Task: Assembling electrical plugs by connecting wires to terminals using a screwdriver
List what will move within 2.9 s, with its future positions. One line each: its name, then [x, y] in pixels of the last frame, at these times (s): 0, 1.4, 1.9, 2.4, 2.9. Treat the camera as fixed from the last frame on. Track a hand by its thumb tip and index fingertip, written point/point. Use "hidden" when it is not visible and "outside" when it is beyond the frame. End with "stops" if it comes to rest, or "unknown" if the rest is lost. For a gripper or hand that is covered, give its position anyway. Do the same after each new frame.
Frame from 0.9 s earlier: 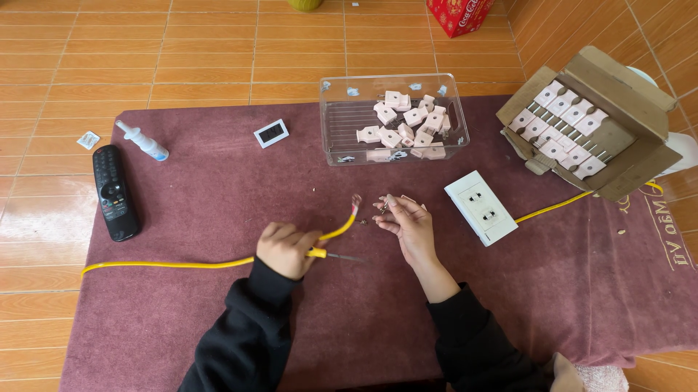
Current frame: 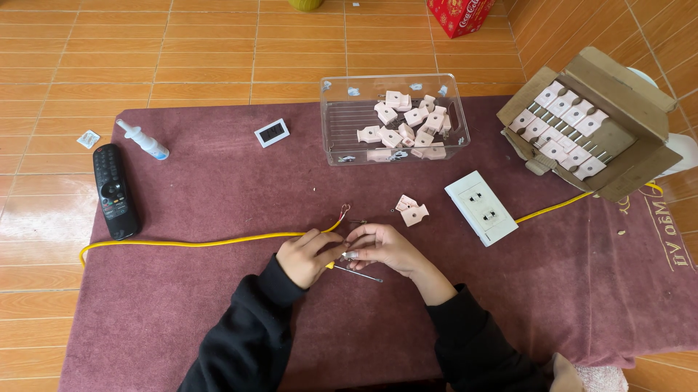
yellow-handled screwdriver: [336, 267] [334, 264] [335, 265] [329, 262] [322, 253]
pink plug shell half: [406, 204] [375, 206] stops
pink plug shell half: [414, 216] hidden [390, 217] [371, 226] [361, 249]
right hand: [355, 255]/[348, 241] [382, 207]/[382, 197] [381, 210]/[371, 201] [362, 231]/[361, 229] [353, 262]/[353, 263]

